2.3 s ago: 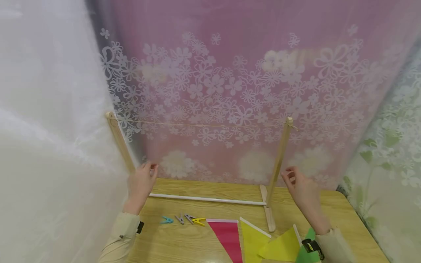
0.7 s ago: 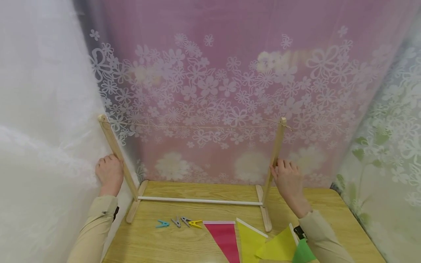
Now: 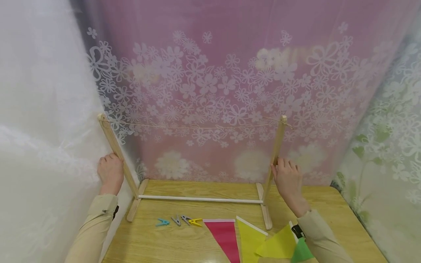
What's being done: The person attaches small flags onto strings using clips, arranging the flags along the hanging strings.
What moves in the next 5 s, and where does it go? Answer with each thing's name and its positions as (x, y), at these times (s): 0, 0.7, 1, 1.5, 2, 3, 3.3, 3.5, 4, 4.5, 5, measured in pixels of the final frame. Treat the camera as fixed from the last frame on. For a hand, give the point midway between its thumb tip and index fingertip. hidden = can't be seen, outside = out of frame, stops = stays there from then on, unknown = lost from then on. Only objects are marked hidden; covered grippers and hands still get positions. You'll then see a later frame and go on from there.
wooden rack with string: (201, 199) (207, 200) (209, 200) (212, 200) (216, 200) (224, 200) (225, 200) (227, 200) (230, 201) (232, 201) (235, 201)
left hand: (122, 159) (129, 159) (132, 159) (136, 159) (141, 159) (151, 160) (153, 160) (154, 160) (158, 160) (160, 160) (163, 160)
right hand: (278, 164) (286, 165) (289, 164) (294, 164) (299, 164) (310, 164) (312, 164) (313, 165) (318, 166) (321, 166) (325, 166)

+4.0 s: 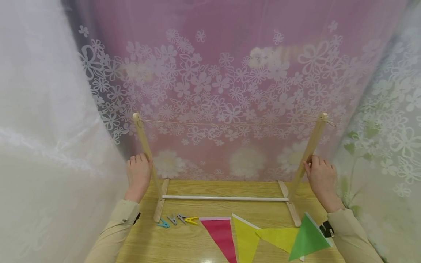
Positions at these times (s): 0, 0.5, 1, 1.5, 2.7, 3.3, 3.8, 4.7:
wooden rack with string: (225, 198) (227, 198) (230, 199) (232, 197) (237, 198) stops
left hand: (153, 159) (155, 159) (158, 159) (160, 159) (167, 160) (168, 161) (168, 166) (176, 208)
right hand: (311, 162) (314, 163) (317, 163) (319, 161) (326, 162) (326, 162) (317, 167) (269, 189)

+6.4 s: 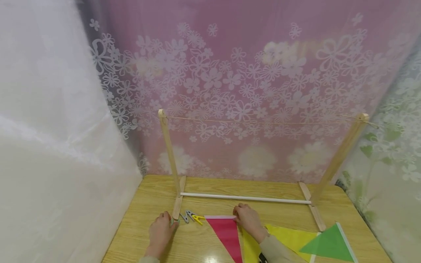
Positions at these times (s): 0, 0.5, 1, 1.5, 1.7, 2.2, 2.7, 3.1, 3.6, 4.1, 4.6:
pink triangular flag: (226, 232) (228, 233) (228, 233) (227, 224) (225, 219) (225, 205) (221, 196) (218, 189) (214, 179) (205, 165) (199, 153)
blue clothespin: hidden hidden hidden (171, 226) (176, 218) (180, 204) (181, 188) (178, 176) (173, 160) (167, 142) (162, 114)
left hand: (179, 222) (180, 221) (180, 222) (181, 215) (184, 207) (186, 194) (186, 179) (184, 166) (180, 149) (173, 130) (170, 100)
right hand: (238, 216) (239, 217) (240, 216) (240, 207) (239, 202) (237, 190) (235, 179) (233, 172) (230, 162) (223, 147) (219, 138)

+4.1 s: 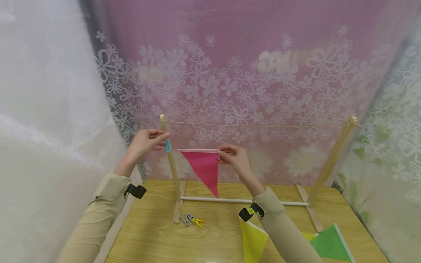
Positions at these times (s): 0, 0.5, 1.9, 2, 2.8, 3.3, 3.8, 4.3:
pink triangular flag: (205, 167) (199, 155) (194, 145) stops
blue clothespin: (168, 145) (165, 118) (185, 116) (185, 116) (185, 119) (185, 121) stops
left hand: (174, 133) (171, 105) (191, 106) (191, 107) (191, 109) (192, 111) stops
right hand: (222, 150) (217, 141) (211, 128) stops

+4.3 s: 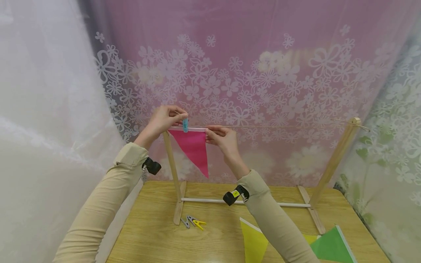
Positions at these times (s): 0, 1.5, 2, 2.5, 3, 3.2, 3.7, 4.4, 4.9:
left hand: (192, 115) (193, 117) (193, 116) (193, 115) (192, 117) (192, 117) (193, 118) (190, 111) (181, 107)
right hand: (211, 129) (210, 129) (210, 129) (210, 129) (210, 129) (210, 130) (211, 131) (214, 134) (222, 144)

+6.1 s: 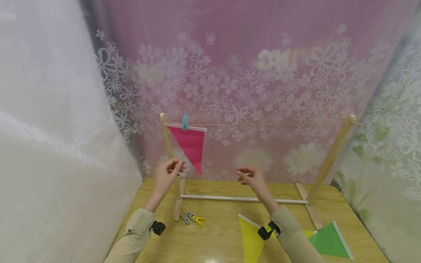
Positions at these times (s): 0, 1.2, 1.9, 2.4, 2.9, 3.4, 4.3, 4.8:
yellow clothespin: (199, 220) (199, 220) (199, 220) (201, 219) (201, 217) (202, 217) (205, 212) (206, 211)
left hand: (189, 162) (209, 213) (209, 223) (209, 223) (210, 222) (210, 223) (213, 215) (215, 207)
right hand: (240, 171) (267, 210) (271, 232) (270, 230) (269, 232) (269, 232) (265, 230) (261, 224)

